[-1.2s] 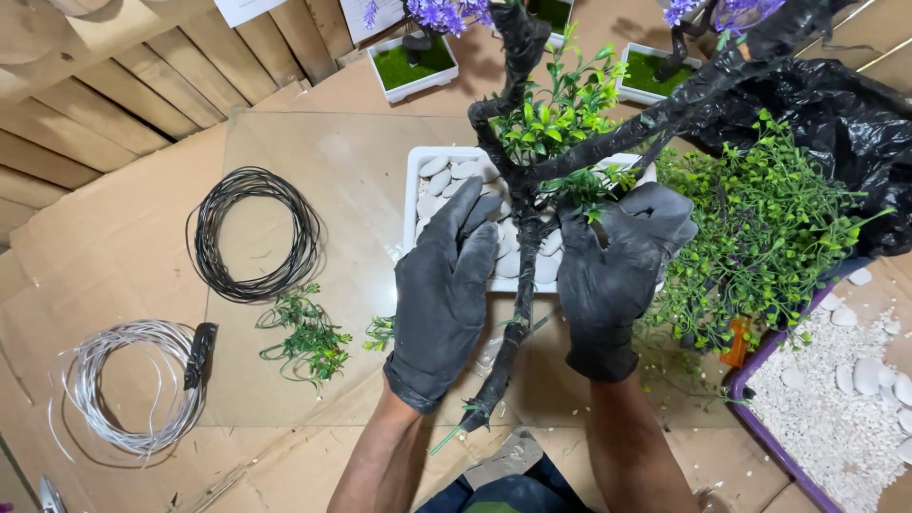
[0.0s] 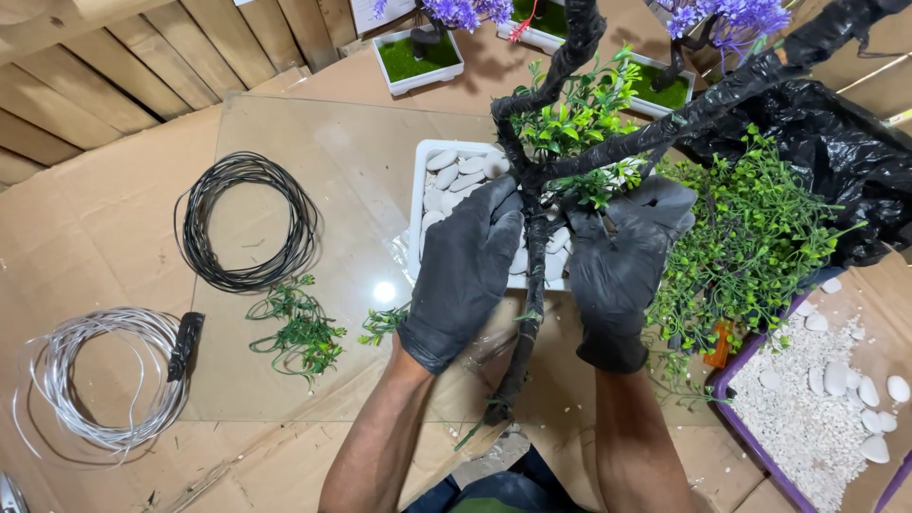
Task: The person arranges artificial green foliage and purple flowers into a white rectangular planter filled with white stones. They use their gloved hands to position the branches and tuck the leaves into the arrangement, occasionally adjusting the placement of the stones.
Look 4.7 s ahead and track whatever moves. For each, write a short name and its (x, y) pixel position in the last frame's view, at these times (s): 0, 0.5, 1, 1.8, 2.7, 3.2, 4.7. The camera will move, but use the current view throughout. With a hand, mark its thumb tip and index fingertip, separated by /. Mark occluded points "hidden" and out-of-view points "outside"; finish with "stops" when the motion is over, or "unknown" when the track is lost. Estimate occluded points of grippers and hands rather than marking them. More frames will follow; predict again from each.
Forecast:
dark green leafy sprig: (591, 185) (587, 182) (590, 181) (588, 176) (580, 176) (582, 181) (611, 207)
left hand: (515, 215)/(510, 176) (553, 219)/(535, 178) (554, 214)/(528, 191) (554, 210)/(538, 198) (552, 211)/(524, 210) (544, 215)/(529, 196) (422, 356)/(418, 318)
right hand: (577, 214)/(591, 202) (572, 197)/(596, 191) (571, 196)/(589, 184) (569, 205)/(583, 188) (566, 208)/(583, 198) (559, 214)/(586, 205) (572, 368)/(588, 370)

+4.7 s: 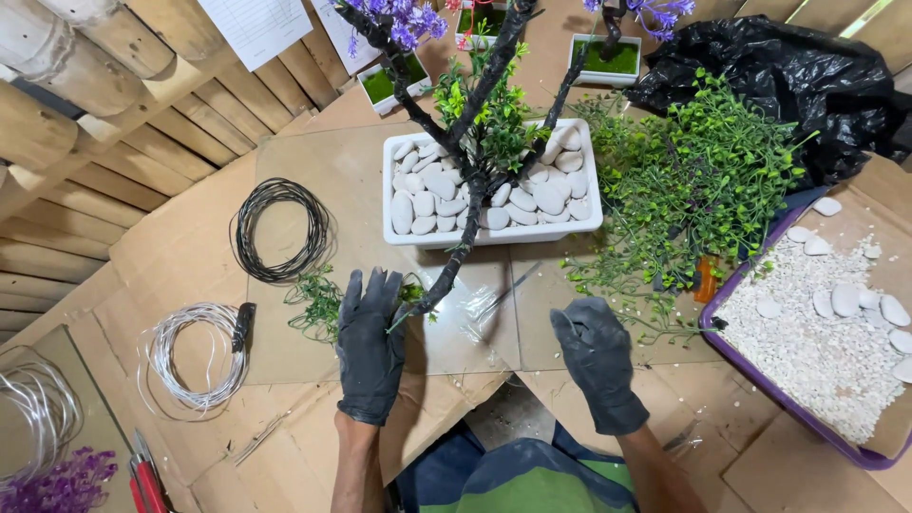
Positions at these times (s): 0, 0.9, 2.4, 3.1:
small light green sprig: (413, 296) (439, 313) (459, 288) (470, 296)
left hand: (403, 303)/(396, 273) (426, 303)/(418, 285) (454, 296)/(447, 287) (474, 332)/(479, 314)
right hand: (551, 312)/(566, 312) (532, 312)/(550, 327) (562, 256)/(567, 243) (567, 336)/(560, 310)

